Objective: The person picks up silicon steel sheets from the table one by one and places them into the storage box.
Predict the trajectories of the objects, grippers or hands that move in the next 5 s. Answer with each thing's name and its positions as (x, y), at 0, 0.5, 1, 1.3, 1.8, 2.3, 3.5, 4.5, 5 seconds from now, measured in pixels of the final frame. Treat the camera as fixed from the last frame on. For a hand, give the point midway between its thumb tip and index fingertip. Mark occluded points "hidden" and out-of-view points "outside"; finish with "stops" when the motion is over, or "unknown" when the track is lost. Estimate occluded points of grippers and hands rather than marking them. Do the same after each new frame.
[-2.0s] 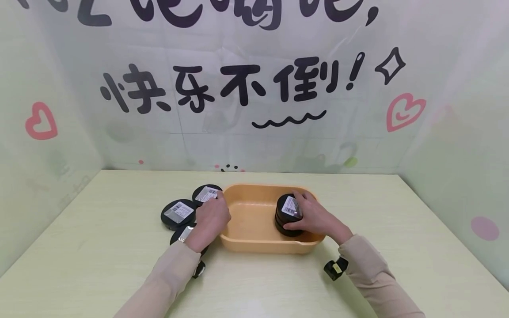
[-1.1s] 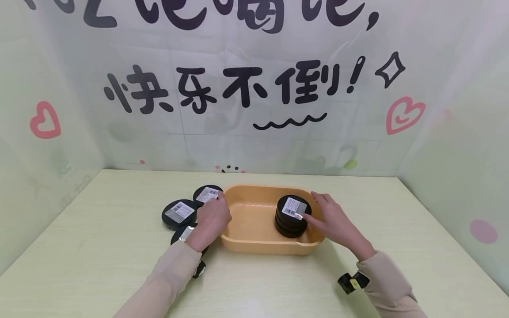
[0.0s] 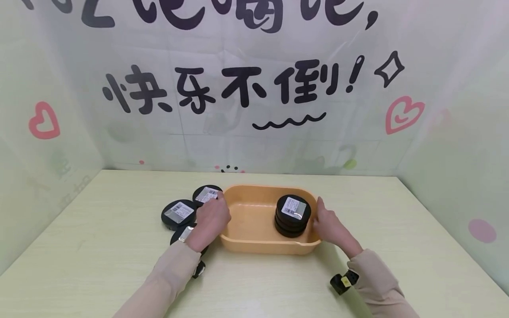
black round steel sheet pack with label: (185, 238) (185, 238) (185, 238) (185, 238) (185, 238) (185, 238) (193, 245) (195, 246) (196, 239)
left hand: (215, 201) (215, 201) (216, 200) (216, 201) (213, 196) (197, 220) (197, 248) (196, 248) (194, 236)

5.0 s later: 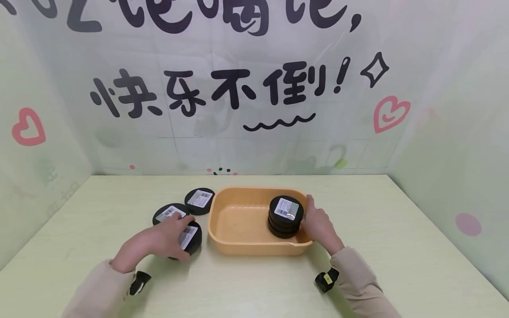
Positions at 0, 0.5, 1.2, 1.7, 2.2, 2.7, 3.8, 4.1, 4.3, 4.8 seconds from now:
black round steel sheet pack with label: (184, 239) (197, 211) (233, 206) (239, 209) (239, 217) stops
left hand: (185, 238) (197, 211) (232, 205) (236, 209) (237, 218) (239, 220) (237, 220) (238, 221) (240, 216) (218, 197)

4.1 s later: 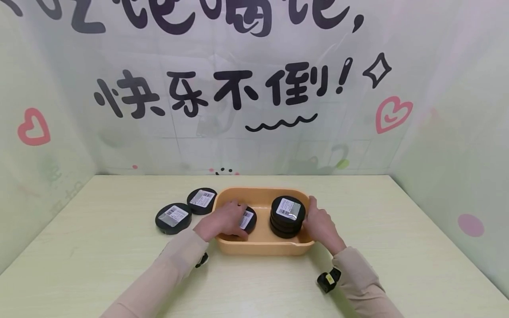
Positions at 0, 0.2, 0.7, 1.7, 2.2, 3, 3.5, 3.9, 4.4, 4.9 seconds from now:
left hand: (240, 222) (243, 217) (221, 197) (176, 207) (176, 214) (172, 218) (173, 219) (172, 219) (169, 223) (169, 217)

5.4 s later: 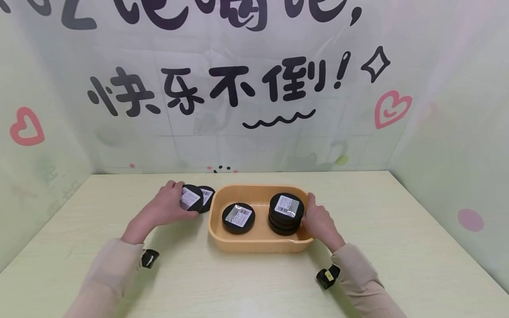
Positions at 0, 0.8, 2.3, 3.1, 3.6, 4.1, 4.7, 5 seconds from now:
black round steel sheet pack with label: (187, 200) (224, 194) (238, 208) (239, 212) stops
left hand: (183, 199) (220, 194) (236, 208) (237, 214) stops

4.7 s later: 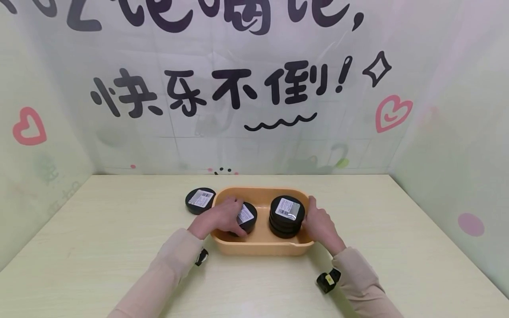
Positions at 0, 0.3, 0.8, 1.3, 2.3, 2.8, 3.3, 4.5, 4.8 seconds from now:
left hand: (238, 219) (238, 219) (237, 216) (239, 214) (226, 191) (207, 187) (196, 191) (197, 203) (199, 203)

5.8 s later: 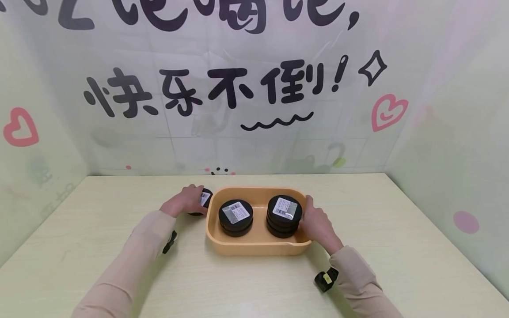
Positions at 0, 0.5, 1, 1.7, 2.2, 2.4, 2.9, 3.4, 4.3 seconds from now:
black round steel sheet pack with label: (198, 201) (198, 201) (195, 203) (193, 200) (196, 192) (200, 189) (213, 188) (226, 195) (235, 208)
left hand: (200, 199) (198, 203) (195, 206) (191, 201) (192, 192) (196, 189) (208, 188) (222, 195) (232, 211)

